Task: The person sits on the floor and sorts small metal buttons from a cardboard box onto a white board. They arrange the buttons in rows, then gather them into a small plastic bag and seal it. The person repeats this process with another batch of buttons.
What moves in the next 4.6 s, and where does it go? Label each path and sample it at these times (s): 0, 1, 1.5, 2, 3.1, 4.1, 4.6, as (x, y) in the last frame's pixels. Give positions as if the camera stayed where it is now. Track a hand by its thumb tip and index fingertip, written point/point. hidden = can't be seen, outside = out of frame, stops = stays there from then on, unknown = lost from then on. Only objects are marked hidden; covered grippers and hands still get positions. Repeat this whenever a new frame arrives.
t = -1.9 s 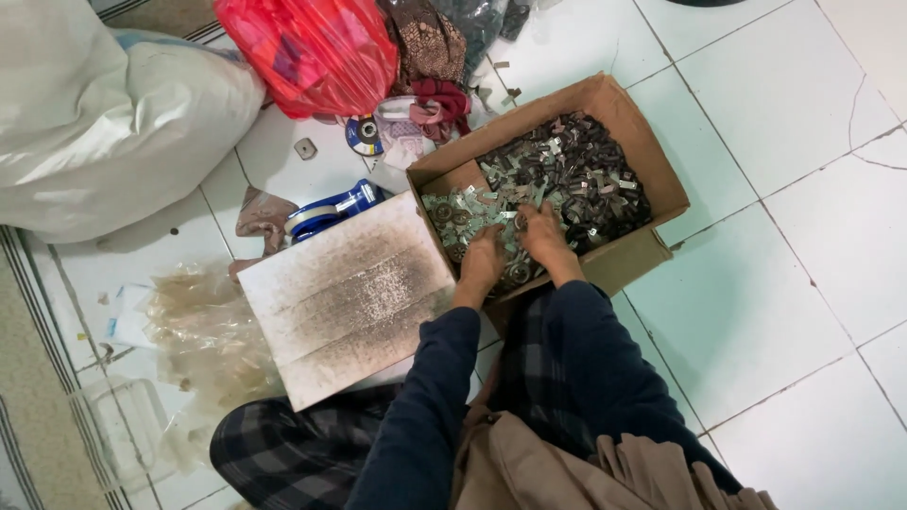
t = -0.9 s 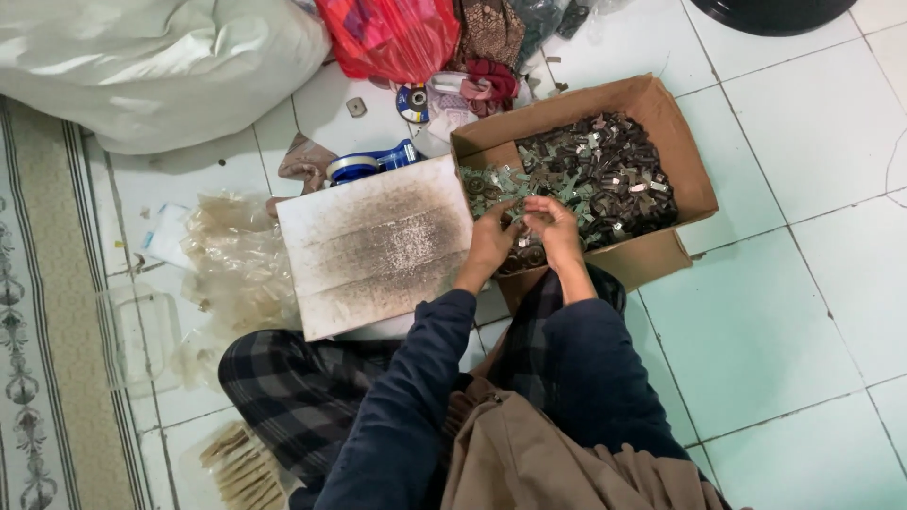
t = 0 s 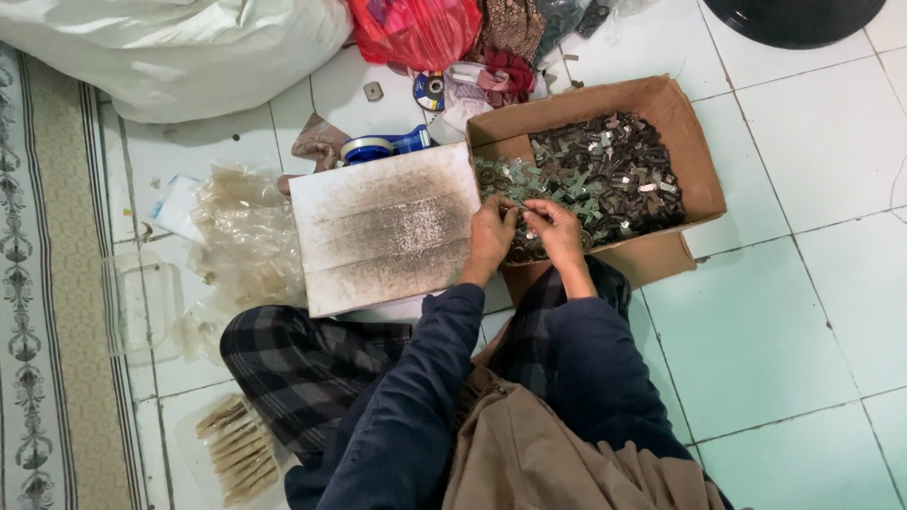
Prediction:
round silver metal button: (520, 208) (510, 206) (448, 213) (394, 201) stops
left hand: (515, 209)/(512, 205) (499, 214)/(499, 207) (445, 217)/(443, 210) (397, 227)/(395, 208) (512, 218)/(511, 220) (393, 220)/(377, 209) (500, 209)/(504, 198)
right hand: (525, 213)/(526, 202) (516, 213)/(516, 201) (451, 215)/(451, 206) (396, 203)/(396, 182) (536, 218)/(525, 206) (395, 216)/(394, 205) (515, 188)/(504, 180)

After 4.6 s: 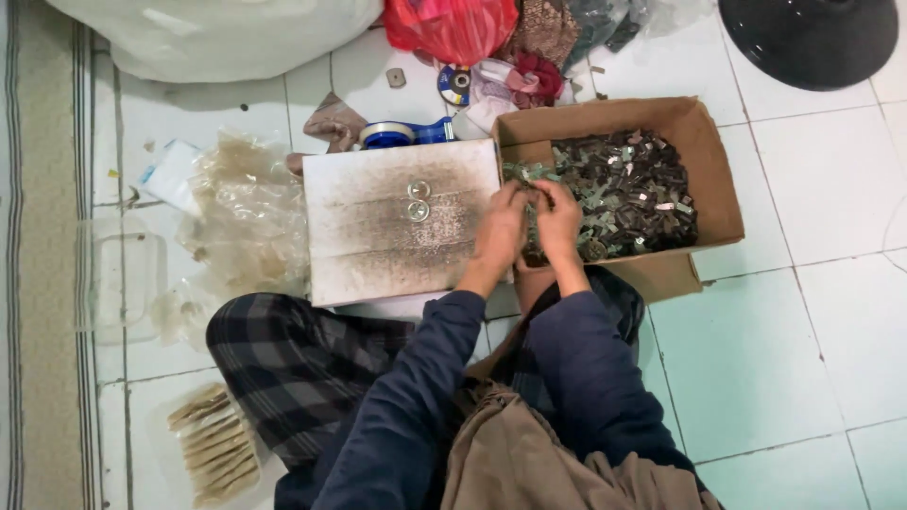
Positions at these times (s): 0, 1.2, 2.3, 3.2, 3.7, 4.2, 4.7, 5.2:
round silver metal button: hidden hidden hidden hidden (526, 201) (404, 249) stops
left hand: (526, 209)/(532, 198) (528, 223)/(530, 223) (418, 227)/(409, 213) (527, 219)/(523, 221) (517, 210)/(524, 200) (402, 257)/(396, 241) (510, 207)/(516, 196) (525, 219)/(525, 208)
right hand: (543, 190)/(534, 180) (557, 202)/(552, 195) (424, 223)/(425, 211) (542, 210)/(543, 209) (534, 199)/(532, 191) (404, 246)/(406, 237) (515, 198)/(515, 188) (541, 212)/(547, 199)

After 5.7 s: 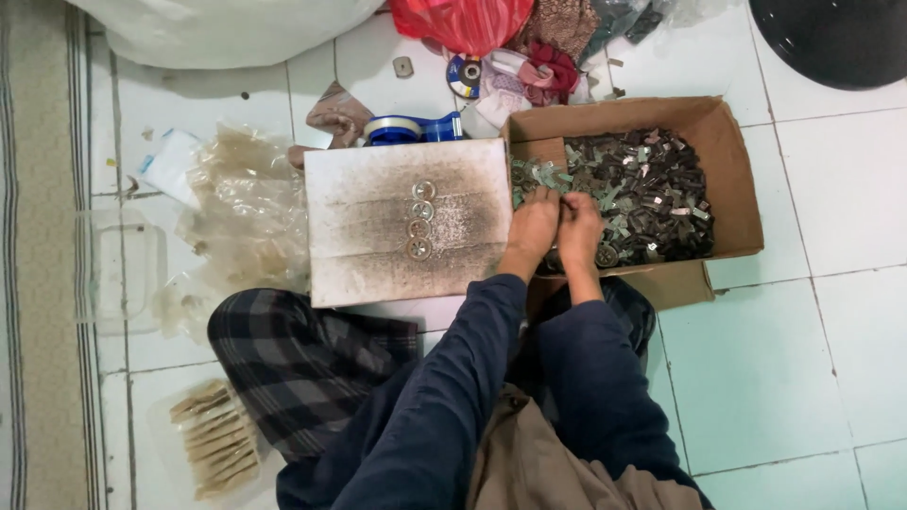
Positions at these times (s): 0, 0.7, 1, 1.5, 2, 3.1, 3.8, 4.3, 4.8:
round silver metal button: hidden hidden hidden hidden hidden (487, 197) (458, 196) (439, 196) (439, 196)
left hand: (553, 208)/(555, 202) (411, 273)/(409, 263) (432, 255)/(433, 242) (545, 205)/(543, 196) (534, 192)/(530, 177) (477, 197)/(486, 184) (444, 204)/(450, 176) (538, 206)/(536, 208) (542, 201)/(540, 202)
right hand: (564, 203)/(567, 197) (415, 273)/(418, 260) (441, 249)/(443, 241) (560, 197)/(554, 189) (547, 192)/(544, 175) (490, 203)/(488, 187) (484, 176)/(481, 162) (561, 204)/(557, 190) (564, 208)/(557, 198)

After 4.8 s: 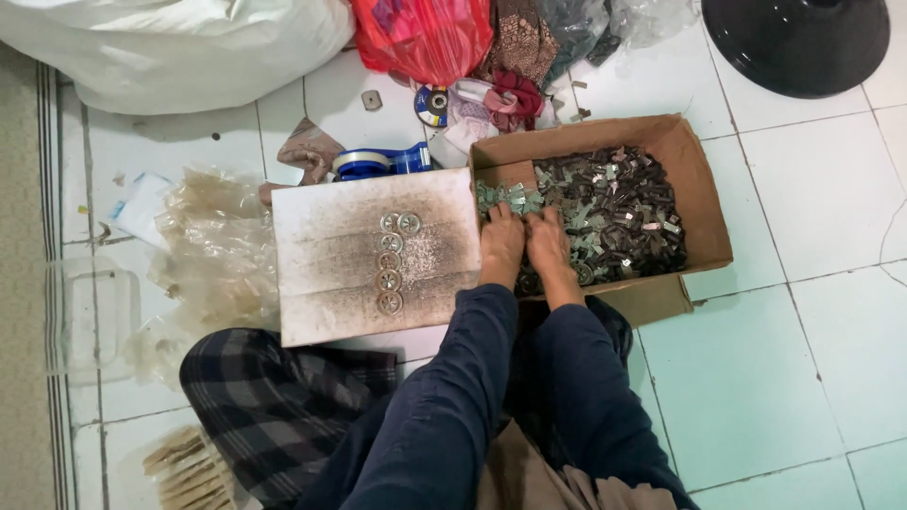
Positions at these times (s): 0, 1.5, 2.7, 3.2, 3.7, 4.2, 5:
round silver metal button: hidden hidden (519, 249) (469, 262) (409, 274) stops
left hand: (512, 224)/(511, 224) (482, 254)/(490, 235) (506, 255)/(516, 239) (457, 262)/(456, 258) (400, 283)/(394, 273) (515, 260)/(518, 267) (509, 260)/(512, 246)
right hand: (531, 231)/(525, 221) (501, 220)/(503, 212) (535, 251)/(533, 242) (484, 256)/(479, 249) (411, 266)/(416, 260) (519, 261)/(526, 246) (515, 250)/(521, 242)

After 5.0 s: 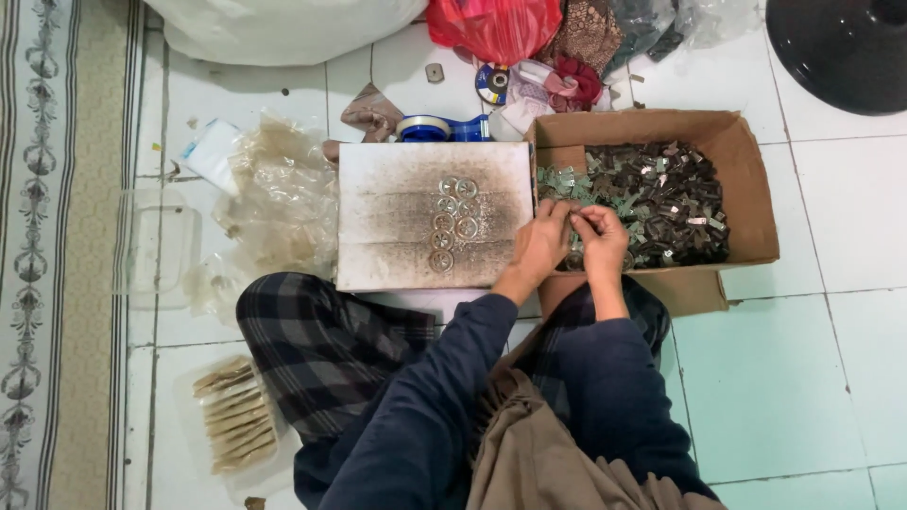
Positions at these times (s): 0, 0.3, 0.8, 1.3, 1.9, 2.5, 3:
round silver metal button: (574, 214) (476, 237) (470, 242) (464, 247) stops
round silver metal button: hidden hidden hidden hidden (570, 231) (512, 244) (464, 263)
left hand: (570, 224)/(574, 211) (469, 247)/(472, 232) (508, 238)/(516, 228) (555, 249)/(557, 261) (560, 234)/(571, 231) (478, 271)/(490, 264) (441, 281)/(453, 272)
right hand: (574, 217)/(582, 210) (475, 243)/(479, 231) (521, 226)/(528, 212) (578, 257)/(578, 263) (578, 234)/(581, 226) (524, 242)/(524, 233) (470, 259)/(471, 250)

